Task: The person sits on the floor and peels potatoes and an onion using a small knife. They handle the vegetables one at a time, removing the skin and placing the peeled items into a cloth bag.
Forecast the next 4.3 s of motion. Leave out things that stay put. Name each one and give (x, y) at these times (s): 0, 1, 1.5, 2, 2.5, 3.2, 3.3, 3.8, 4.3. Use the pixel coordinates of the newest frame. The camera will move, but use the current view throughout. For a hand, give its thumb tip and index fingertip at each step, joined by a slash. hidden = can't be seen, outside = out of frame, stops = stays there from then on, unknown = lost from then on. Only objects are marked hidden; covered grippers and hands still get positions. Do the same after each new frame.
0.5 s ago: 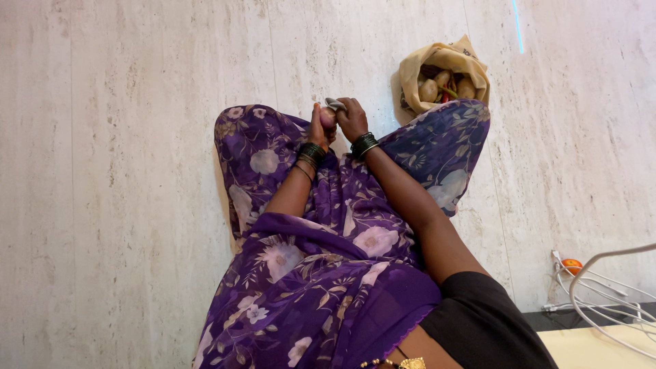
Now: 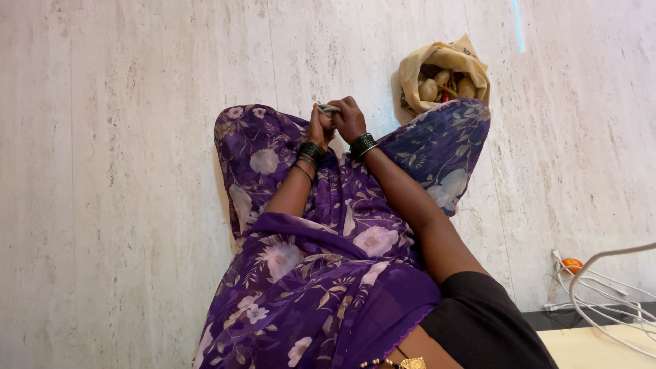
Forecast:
small red onion: (327, 119) (325, 118) (324, 117) (324, 116) (323, 118) (325, 113) (326, 113) (325, 108) (333, 104)
small grey peeling tool: (330, 109) (330, 107) (329, 106) (330, 106) (328, 110) (335, 103) (332, 105) (333, 99) (342, 93)
left hand: (314, 100)/(331, 112) (309, 100)/(330, 110) (305, 99)/(328, 107) (307, 99)/(326, 108) (308, 101)/(326, 107) (311, 99)/(326, 105) (314, 100)/(324, 104) (320, 97)/(323, 96) (325, 98)/(329, 91)
right hand: (336, 112)/(330, 105) (335, 112)/(330, 104) (335, 110)/(328, 101) (335, 110)/(329, 100) (336, 113)/(328, 104) (338, 111)/(333, 99) (338, 110)/(331, 98) (340, 104)/(332, 93) (348, 97)/(340, 87)

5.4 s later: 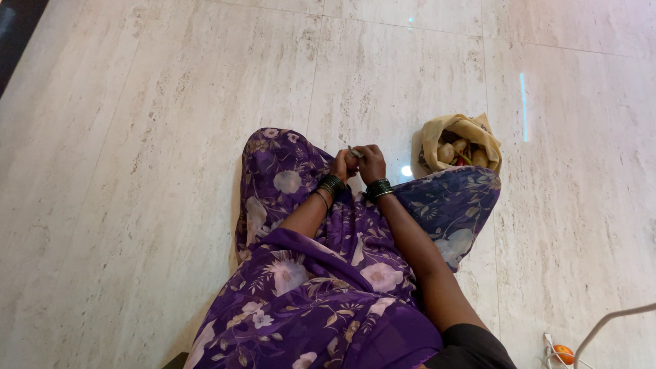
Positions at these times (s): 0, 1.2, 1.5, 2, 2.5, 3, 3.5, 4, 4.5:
small red onion: (352, 160) (359, 159) (362, 157) (360, 155) (363, 156) (364, 157) (365, 156) (363, 157) (359, 158)
small grey peeling tool: (357, 153) (376, 151) (382, 156) (369, 152) (372, 153) (372, 152) (378, 155) (375, 155) (372, 154)
left hand: (349, 143)/(358, 150) (357, 150)/(359, 148) (359, 152)/(360, 147) (357, 150)/(357, 147) (359, 151)/(360, 149) (363, 155)/(363, 149) (363, 156)/(362, 150) (360, 154)/(357, 151) (353, 147)/(362, 146)
right hand: (360, 157)/(356, 149) (381, 154)/(380, 146) (383, 158)/(387, 145) (371, 157)/(370, 145) stops

